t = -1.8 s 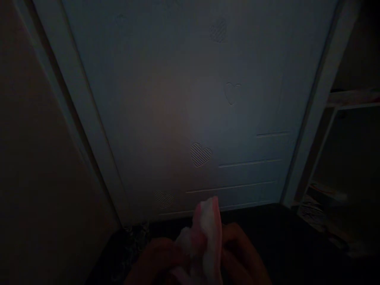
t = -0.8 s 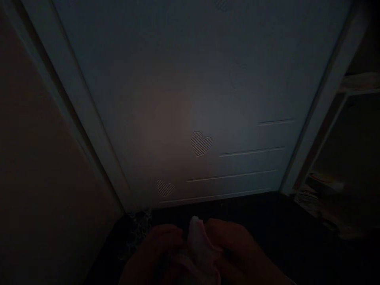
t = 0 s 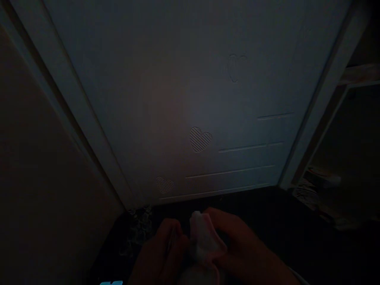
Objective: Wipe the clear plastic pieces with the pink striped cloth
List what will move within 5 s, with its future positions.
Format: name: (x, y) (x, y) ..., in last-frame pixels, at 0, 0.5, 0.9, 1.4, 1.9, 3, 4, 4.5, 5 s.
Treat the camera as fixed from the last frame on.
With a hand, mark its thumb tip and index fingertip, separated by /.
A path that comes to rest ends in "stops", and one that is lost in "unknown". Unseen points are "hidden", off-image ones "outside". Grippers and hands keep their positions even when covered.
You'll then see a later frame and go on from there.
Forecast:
pink and white striped cloth: (204, 249) (198, 251) (194, 247) (188, 243) (188, 244) (198, 252) (196, 257) (199, 266) (197, 264)
small clear plastic piece: (178, 236) (176, 239) (176, 237) (175, 233) (177, 233) (179, 233) (175, 239) (177, 254) (175, 251)
left hand: (186, 234)/(186, 246) (178, 231)/(180, 244) (177, 229)/(180, 241) (172, 222)/(177, 233) (172, 223)/(177, 237) (174, 233)/(182, 229) (172, 242)/(172, 217) (173, 264)/(176, 251) unknown
right hand: (198, 247)/(199, 253) (199, 243)/(198, 258) (197, 246)/(193, 250) (199, 228)/(194, 229) (199, 235)/(192, 233) (197, 229)/(187, 237) (193, 239)/(177, 240) (194, 248)/(181, 257) (198, 270)/(187, 253)

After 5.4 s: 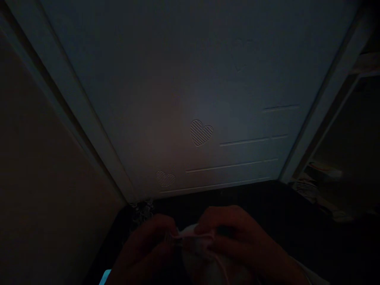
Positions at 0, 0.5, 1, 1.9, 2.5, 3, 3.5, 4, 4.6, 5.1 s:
pink and white striped cloth: (203, 253) (205, 251) (208, 249) (209, 252) (208, 249) (207, 255) (208, 252) (209, 255) (211, 252) (212, 252)
small clear plastic piece: (175, 240) (178, 227) (177, 231) (174, 238) (187, 235) hidden hidden hidden hidden hidden
left hand: (174, 239)/(174, 244) (169, 228)/(175, 218) (179, 229)/(191, 223) (177, 243)/(179, 230) (184, 227)/(174, 199) (174, 221)/(180, 227) (193, 236)/(194, 236) (192, 243)/(201, 233) (189, 236)/(194, 242) (191, 238)/(191, 246)
right hand: (198, 242)/(190, 240) (199, 229)/(199, 239) (201, 225)/(196, 233) (199, 232)/(195, 234) (203, 226)/(202, 227) (200, 236)/(197, 237) (200, 232)/(195, 237) (201, 230)/(197, 238) (205, 226)/(200, 230) (204, 225)/(199, 229)

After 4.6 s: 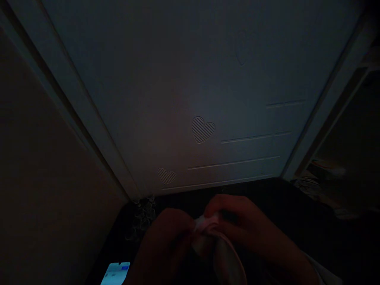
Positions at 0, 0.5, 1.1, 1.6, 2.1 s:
left hand: (192, 230)/(196, 236) (193, 231)/(194, 239) (192, 233)/(199, 234) (190, 234)/(193, 231) (193, 235)/(185, 220)

